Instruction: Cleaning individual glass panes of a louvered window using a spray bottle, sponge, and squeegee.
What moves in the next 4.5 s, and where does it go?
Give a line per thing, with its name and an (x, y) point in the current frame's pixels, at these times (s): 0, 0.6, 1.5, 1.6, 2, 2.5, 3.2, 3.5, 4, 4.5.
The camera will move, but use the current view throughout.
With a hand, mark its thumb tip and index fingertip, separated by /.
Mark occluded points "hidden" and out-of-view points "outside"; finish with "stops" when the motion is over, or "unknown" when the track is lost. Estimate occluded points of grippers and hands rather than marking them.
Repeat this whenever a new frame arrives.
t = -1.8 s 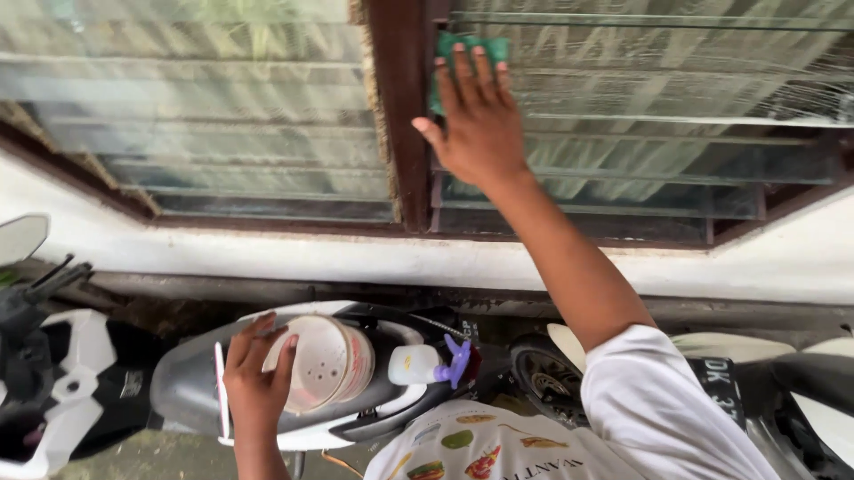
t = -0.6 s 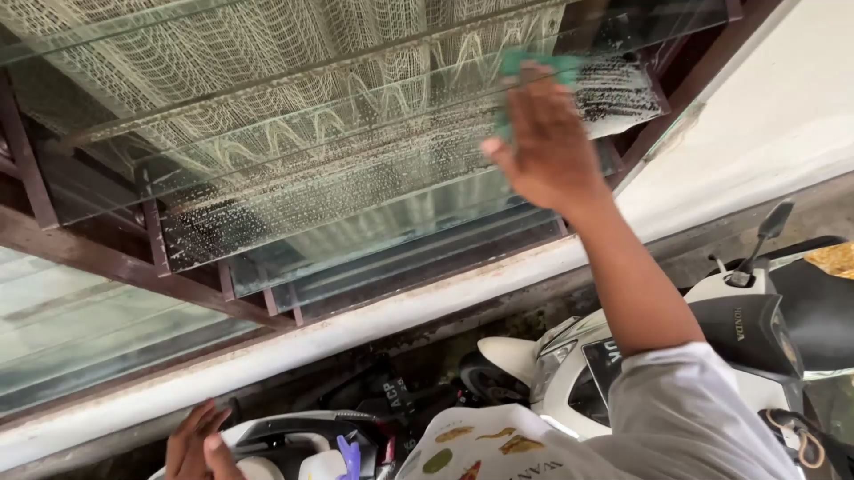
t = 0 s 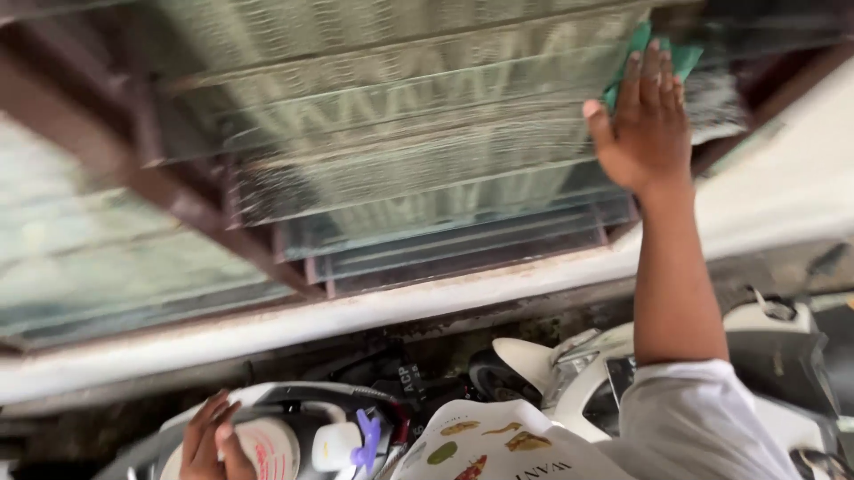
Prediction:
green sponge: (651, 60) (343, 106) (336, 225) (296, 294) (232, 472) (243, 464) stops
pink and white squeegee: outside outside outside outside outside outside outside outside (267, 393) (369, 314)
left hand: (224, 426)/(240, 406) outside outside outside outside outside outside outside (296, 400)/(293, 407) (346, 402)/(322, 399)
right hand: (589, 107)/(635, 56) (286, 201)/(301, 133) (312, 282)/(251, 255) (253, 350)/(222, 334) outside (228, 447)/(225, 430) (409, 350)/(396, 339) (322, 397)/(303, 379) (281, 407)/(283, 369) (357, 305)/(339, 272)

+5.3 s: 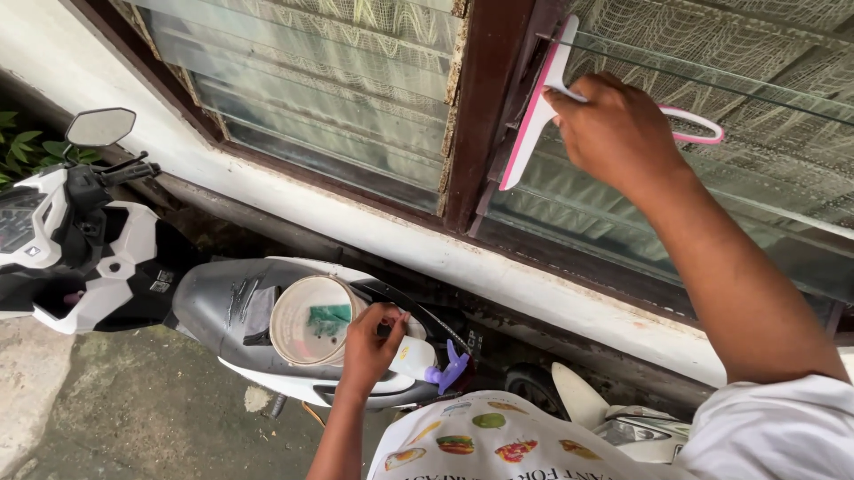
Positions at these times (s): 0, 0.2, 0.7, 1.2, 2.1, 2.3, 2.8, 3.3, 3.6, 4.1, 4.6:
pink and white squeegee: (554, 104) (552, 106) (543, 108) (571, 115) (820, 191) outside outside outside outside outside outside
left hand: (405, 317)/(401, 323) (413, 305)/(406, 311) (439, 264)/(430, 267) (446, 259)/(440, 263) (537, 116)/(530, 119) (528, 110)/(528, 122) (530, 116)/(524, 120) (533, 120)/(525, 122) (535, 121)/(524, 122) stops
right hand: (572, 117)/(547, 91) (569, 115)/(552, 84) (545, 113)/(550, 100) (581, 120)/(583, 112) (824, 193)/(822, 160) outside outside outside outside outside outside

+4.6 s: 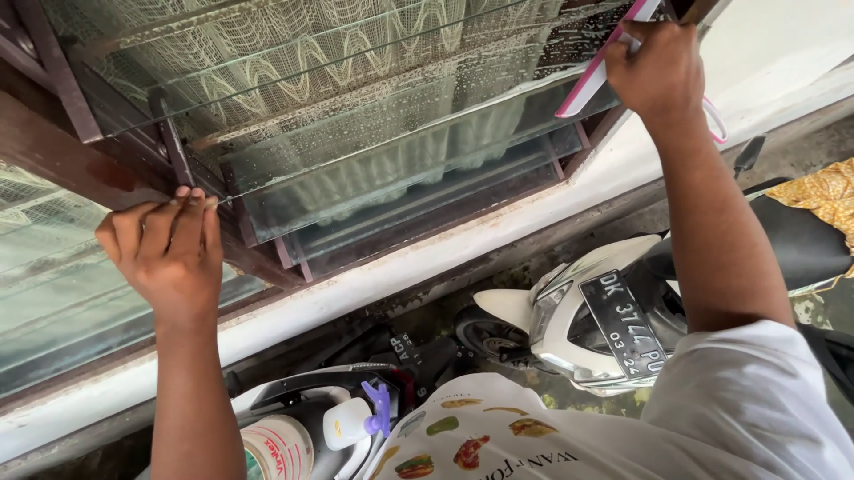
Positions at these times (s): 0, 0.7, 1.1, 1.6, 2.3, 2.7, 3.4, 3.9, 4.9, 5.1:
pink and white squeegee: (622, 43) (627, 62) (632, 111) (614, 176) (380, 244) (394, 274) (345, 264) (293, 221) (297, 224) (301, 231)
left hand: (210, 186)/(202, 196) (208, 183)/(203, 197) (213, 189)/(203, 198) (226, 195)/(203, 190) outside outside (187, 382)/(189, 377) (195, 429)/(198, 426) (252, 369)/(248, 363) (310, 307)/(297, 291)
right hand: (627, 44)/(626, 21) (626, 64)/(627, 44) (637, 107)/(625, 96) (602, 186)/(604, 170) (372, 249)/(365, 253) (411, 279)/(399, 269) (363, 264)/(327, 252) (309, 222)/(286, 209) (316, 206)/(303, 192) (320, 210)/(323, 197)

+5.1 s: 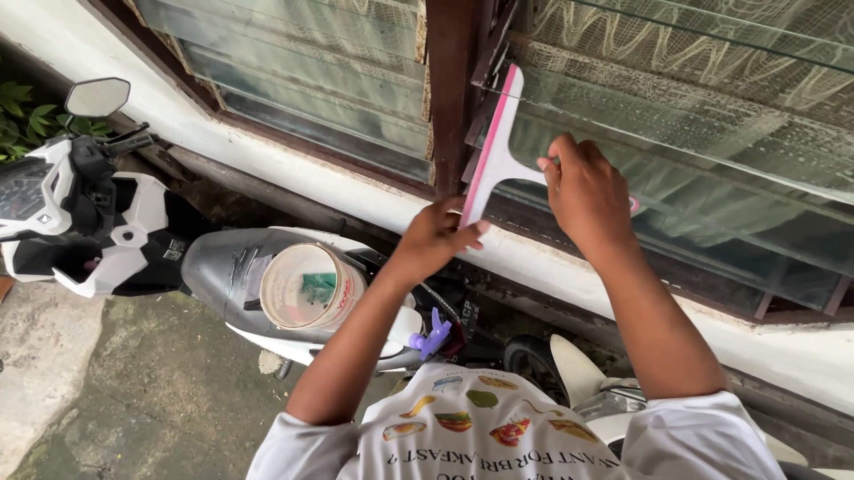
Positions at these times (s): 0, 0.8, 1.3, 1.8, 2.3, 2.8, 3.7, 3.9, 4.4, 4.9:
pink and white squeegee: (519, 168) (526, 154) (535, 92) (531, 83) (532, 80) (530, 75) (532, 70) (540, 72) (613, 102) (687, 134)
left hand: (479, 228)/(474, 208) (488, 193)/(495, 206) (454, 185)/(454, 177) (403, 212)/(415, 213) (425, 200)/(434, 201) (408, 180)/(417, 166) (489, 113)/(484, 69) (488, 113)/(483, 69) (500, 126)/(485, 70) (503, 128)/(485, 72)
right hand: (544, 164)/(556, 157) (602, 180)/(589, 161) (596, 119)/(589, 107) (598, 90)/(584, 81) (602, 85)/(559, 75) (595, 82)/(558, 72) (601, 79)/(553, 75) (607, 85)/(561, 79) (683, 126)/(633, 109) (771, 172)/(728, 145)

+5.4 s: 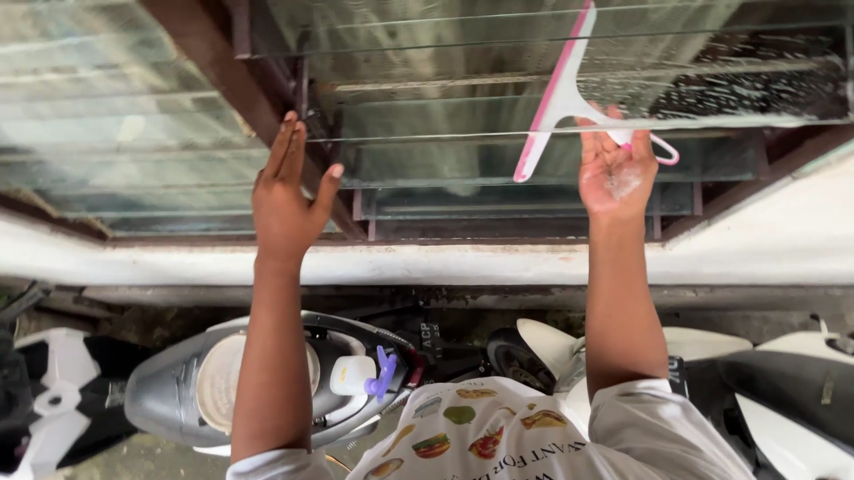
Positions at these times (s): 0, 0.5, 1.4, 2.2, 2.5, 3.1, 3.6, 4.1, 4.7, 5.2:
pink and white squeegee: (584, 109) (677, 104) (737, 133) (743, 147) (758, 160) (725, 294) (484, 280) (369, 282) (342, 244) (401, 273)
left hand: (341, 166)/(302, 124) (344, 169)/(308, 129) (339, 172)/(307, 130) (341, 169)/(308, 124) (341, 170)/(309, 124) (353, 191)/(325, 147) (475, 356)/(483, 347) (433, 285)/(442, 297) (358, 437)/(378, 431) outside
right hand: (647, 127)/(613, 112) (737, 133)/(701, 111) (769, 191)/(746, 159) (747, 214)/(744, 179) (751, 225)/(753, 186) (770, 355)/(751, 326) (551, 310)/(541, 303) (449, 351)/(443, 298) (397, 259)/(400, 267) (450, 282)/(450, 273)

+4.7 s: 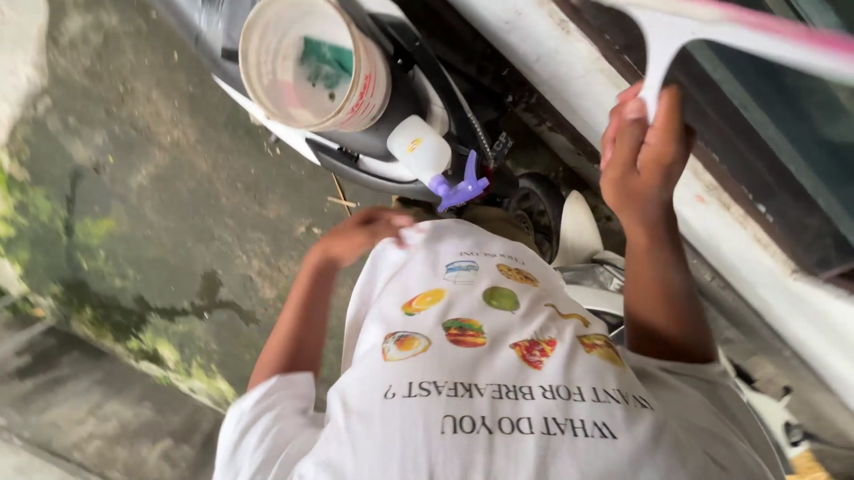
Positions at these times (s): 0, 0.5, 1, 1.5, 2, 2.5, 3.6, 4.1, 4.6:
pink and white squeegee: (660, 56) (572, 87) (568, 94) outside outside (201, 2) (214, 7) stops
white spray bottle with purple trigger: (426, 156) (426, 156) (426, 156) (426, 156) (426, 156) (426, 156) (427, 153) (425, 128) (554, 136)
left hand: (403, 230)/(422, 235) (326, 273)/(335, 287) (300, 221)/(307, 239) (259, 102)/(271, 85) (120, 0)/(121, 26) (267, 26)/(265, 38) (296, 145)/(306, 146) (413, 158)/(418, 98) (466, 189)/(463, 101)
right hand: (633, 105)/(617, 112) (590, 129)/(598, 117) (587, 135)/(596, 136) (304, 114)/(310, 87) (404, 107)/(431, 56) (630, 210)/(662, 198) (426, 189)/(478, 145) (412, 123)/(440, 101) (577, 109)/(611, 83)

